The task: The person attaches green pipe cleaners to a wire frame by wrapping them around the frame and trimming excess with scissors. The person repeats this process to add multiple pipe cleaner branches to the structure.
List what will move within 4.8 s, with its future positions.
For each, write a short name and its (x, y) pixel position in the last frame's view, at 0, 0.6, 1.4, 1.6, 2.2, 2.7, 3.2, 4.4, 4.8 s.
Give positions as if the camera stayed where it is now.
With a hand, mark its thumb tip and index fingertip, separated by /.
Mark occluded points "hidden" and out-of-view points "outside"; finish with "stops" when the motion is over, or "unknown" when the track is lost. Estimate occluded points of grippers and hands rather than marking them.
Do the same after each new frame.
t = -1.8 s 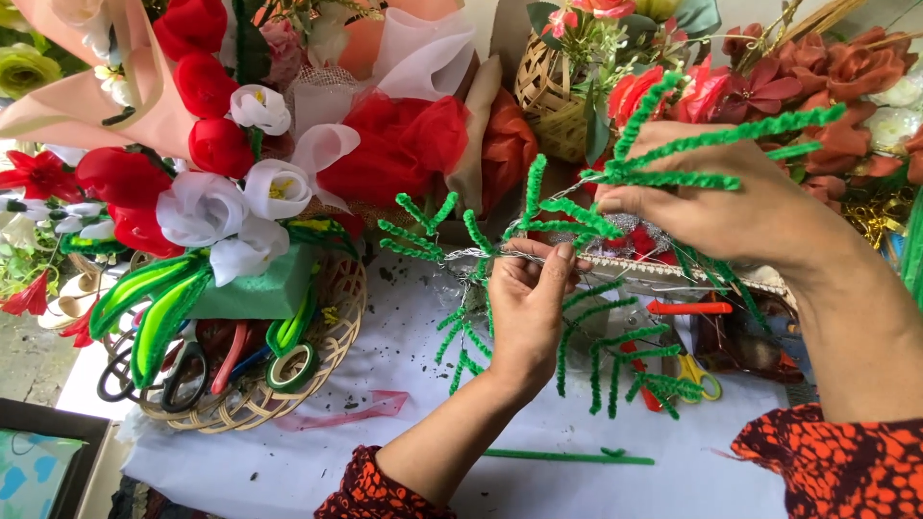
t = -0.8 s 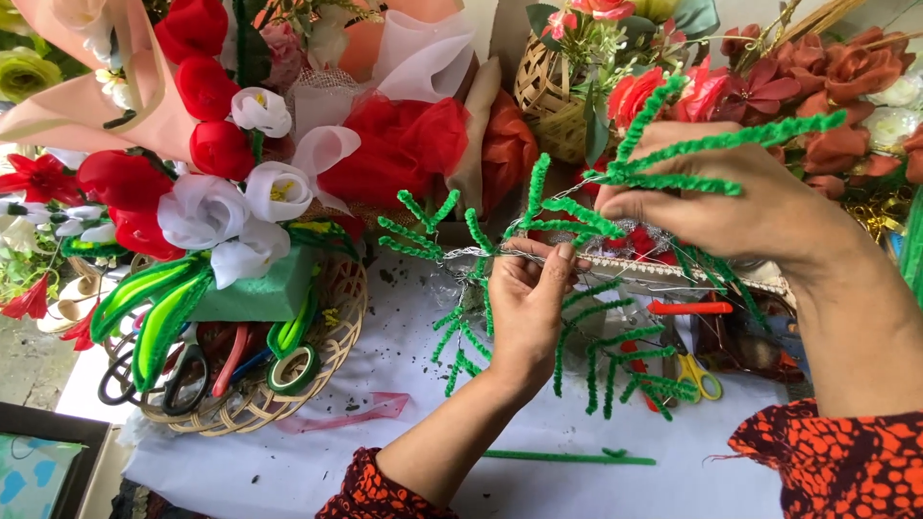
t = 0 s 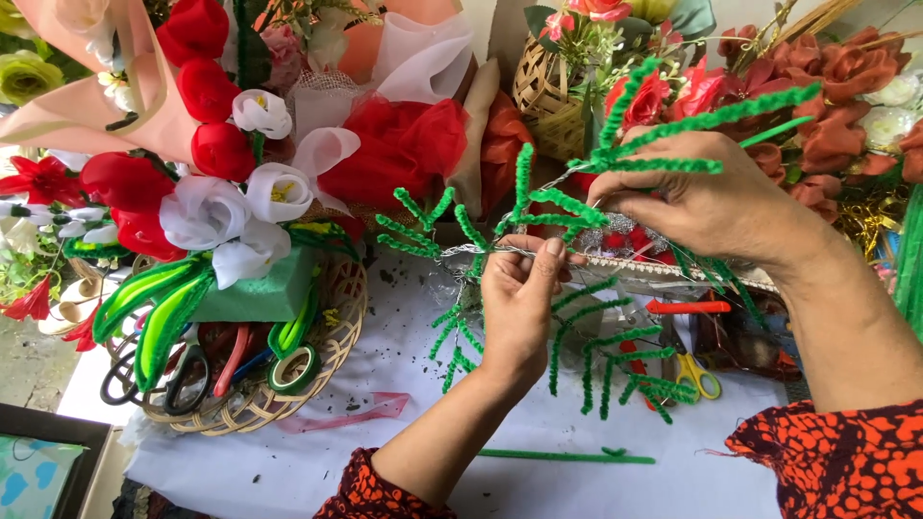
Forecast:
green pipe cleaner: (750, 141) (766, 154) (773, 163) (774, 164) (779, 165) (758, 140) (777, 160) (761, 140) (604, 220)
left hand: (557, 241)/(556, 253) (547, 280)/(548, 260) (572, 251)/(579, 259) (576, 251)/(578, 269) (565, 247)/(574, 259) (566, 248)/(576, 264) (563, 242)/(590, 224) (563, 245)/(592, 216) (558, 244)/(590, 216)
right hand: (608, 208)/(591, 192) (613, 210)/(597, 195) (607, 216)/(614, 196) (609, 207)/(641, 219) (629, 242)/(620, 216) (603, 203)/(654, 213) (625, 237)/(619, 198) (616, 190)/(614, 198) (621, 227)/(604, 206)

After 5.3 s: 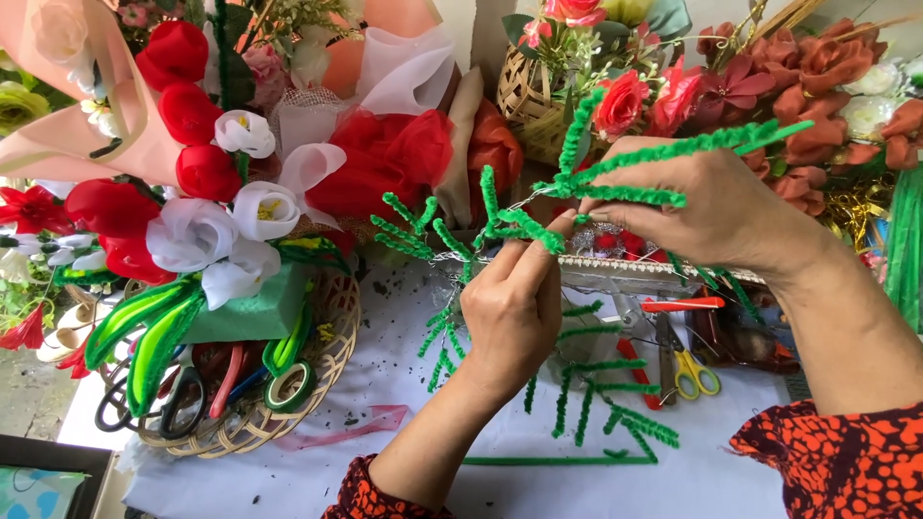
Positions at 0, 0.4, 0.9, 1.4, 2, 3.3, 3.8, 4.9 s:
green pipe cleaner: (743, 148) (753, 171) (741, 165) (574, 226) (711, 143) (690, 79) (669, 108) (713, 110)
red-handled spring scissors: (639, 321) (639, 321) (639, 321) (639, 321) (639, 321) (652, 348) (793, 453) (622, 307)
left hand: (534, 248)/(569, 220) (532, 245)/(562, 238) (547, 236)/(555, 222) (558, 235)/(552, 254) (553, 233)/(541, 271) (525, 240)/(537, 201) (529, 244)/(541, 210) (538, 252)/(557, 213)
right hand: (599, 226)/(587, 192) (602, 225)/(583, 201) (596, 225)/(590, 190) (597, 206)/(586, 202) (798, 340)/(796, 332) (632, 393)/(682, 326) (796, 491)/(791, 440) (603, 335)/(604, 322)

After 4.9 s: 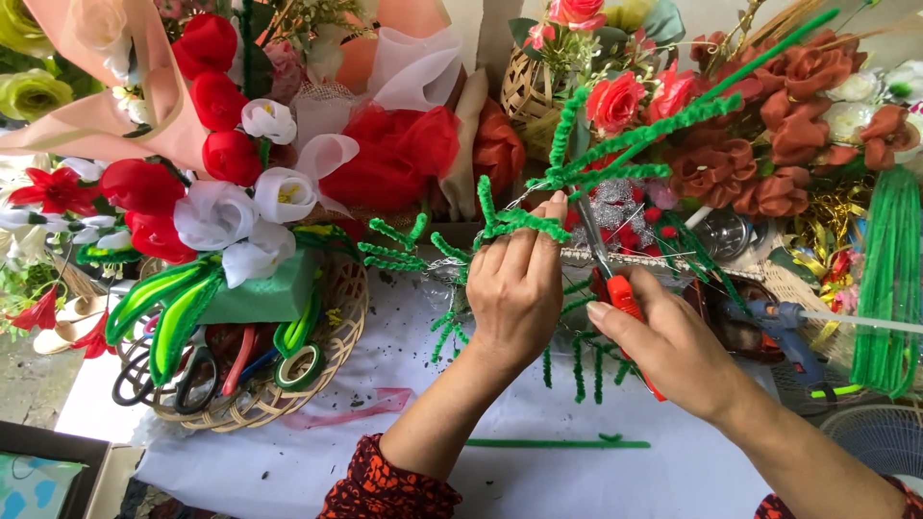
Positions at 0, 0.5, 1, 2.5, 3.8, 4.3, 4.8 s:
green pipe cleaner: (699, 104) (701, 101) (670, 93) (625, 288) (625, 288) (647, 287) (901, 234)
red-handled spring scissors: (617, 285) (616, 280) (612, 280) (797, 401) (604, 368) stops
left hand: (540, 235)/(559, 197) (550, 240)/(565, 203) (549, 249)/(564, 215) (543, 222)/(557, 189) (493, 261)/(537, 191) (497, 270)/(541, 206) (495, 295)/(537, 221)
right hand: (599, 313)/(600, 304) (592, 301)/(591, 286) (589, 303)/(600, 287) (777, 426)/(762, 392) (626, 319)/(620, 283) (658, 313)/(654, 321) (764, 326)/(748, 302)

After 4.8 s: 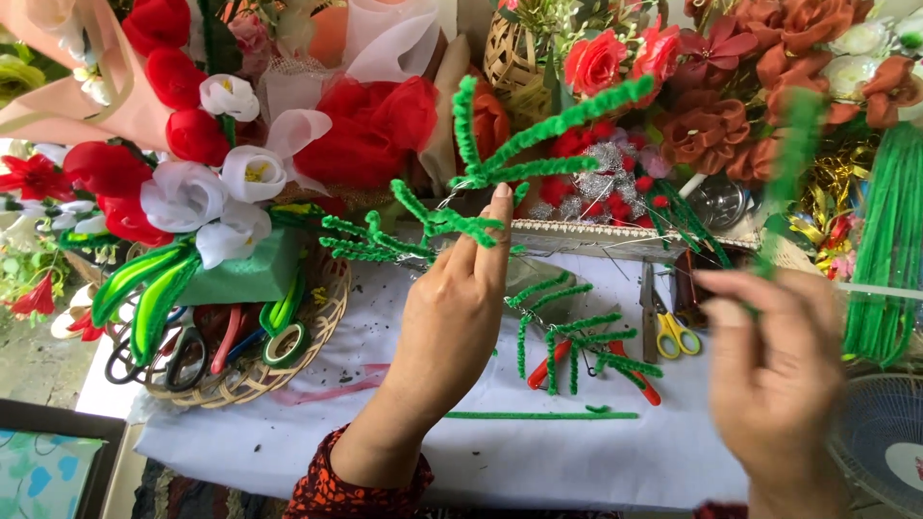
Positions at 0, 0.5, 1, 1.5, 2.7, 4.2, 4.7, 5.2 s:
wire tree frame with green branches: (473, 248) (477, 255) (478, 259) (475, 246) (474, 239) (469, 270) (463, 267) (466, 246)
green pipe cleaner: (780, 195) (539, 144) (533, 145) (564, 145) (542, 142) (786, 417) (755, 455) (761, 383)
left hand: (464, 273)/(499, 196) (486, 263)/(508, 225) (497, 252)/(488, 237) (498, 243)/(500, 238) (496, 243)/(496, 242) (491, 271)/(482, 267) (488, 264)/(482, 252) (494, 230)/(488, 216)
right hand: (736, 299)/(719, 275) (519, 207)/(530, 194) (515, 208)/(524, 203) (518, 218)/(530, 207) (532, 198)/(532, 199) (701, 406)/(698, 399) (712, 452)/(693, 443) (705, 362)/(683, 351)

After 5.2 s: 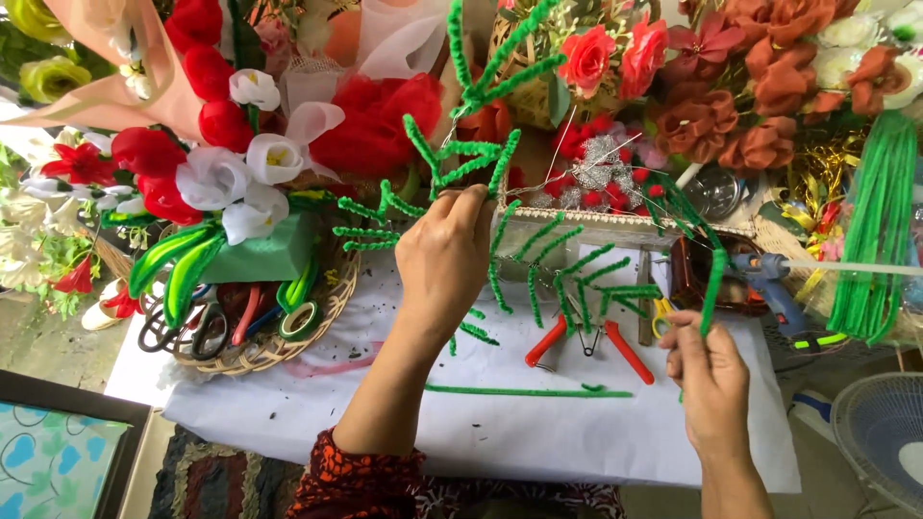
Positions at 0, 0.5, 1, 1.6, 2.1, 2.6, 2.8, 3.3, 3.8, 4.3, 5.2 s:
wire tree frame with green branches: (464, 216) (470, 194) (472, 188) (465, 186) (460, 185) (461, 184) (461, 185) (457, 187) (467, 186) (461, 184) (456, 185)
green pipe cleaner: (708, 310) (625, 361) (594, 229) (564, 181) (580, 185) (595, 189) (595, 189) (593, 189) (604, 190) (584, 189) (538, 173)
left hand: (489, 200)/(484, 189) (495, 174)/(493, 164) (484, 177)/(489, 175) (480, 186)/(503, 166) (505, 193)/(511, 165) (504, 180)/(509, 173) (503, 180)/(507, 176) (504, 179)/(501, 180) (509, 183)/(510, 182) (499, 178)/(500, 177) (486, 159)/(490, 160)
right hand: (690, 329)/(671, 321) (630, 383)/(609, 350) (611, 241)/(589, 213) (569, 177)/(551, 170) (549, 176)/(542, 175) (547, 176)/(536, 179) (543, 179)/(533, 181) (535, 182)/(528, 183) (545, 178)/(537, 179) (552, 171)/(541, 173) (545, 184)/(539, 167)

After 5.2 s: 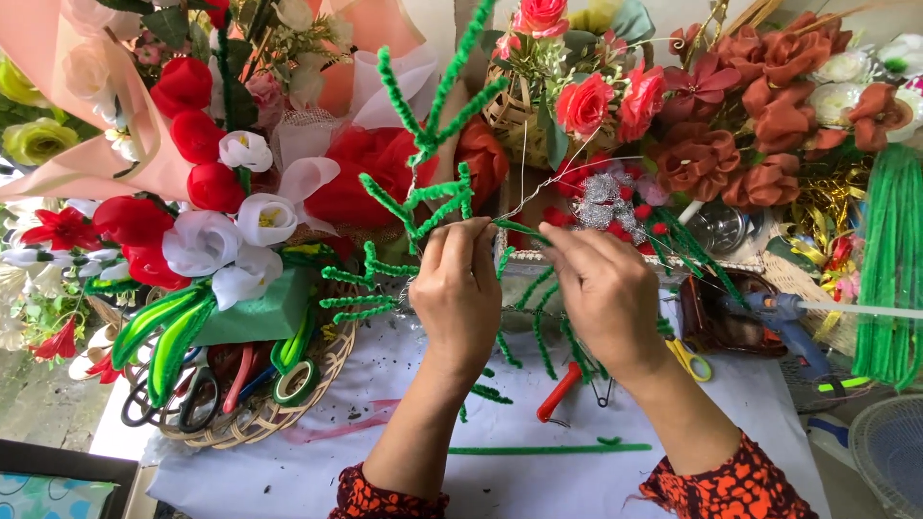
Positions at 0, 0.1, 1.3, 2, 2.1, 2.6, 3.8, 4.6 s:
green pipe cleaner: (539, 235) (549, 230) (509, 244) (510, 246) (525, 229) (515, 230) (520, 242) (512, 243)
right hand: (548, 246)/(540, 229) (559, 236)/(555, 225) (504, 261)/(508, 234) (520, 246)/(508, 241) (536, 225)/(533, 220) (534, 224)/(519, 228) (541, 237)/(525, 235) (511, 253)/(510, 245)

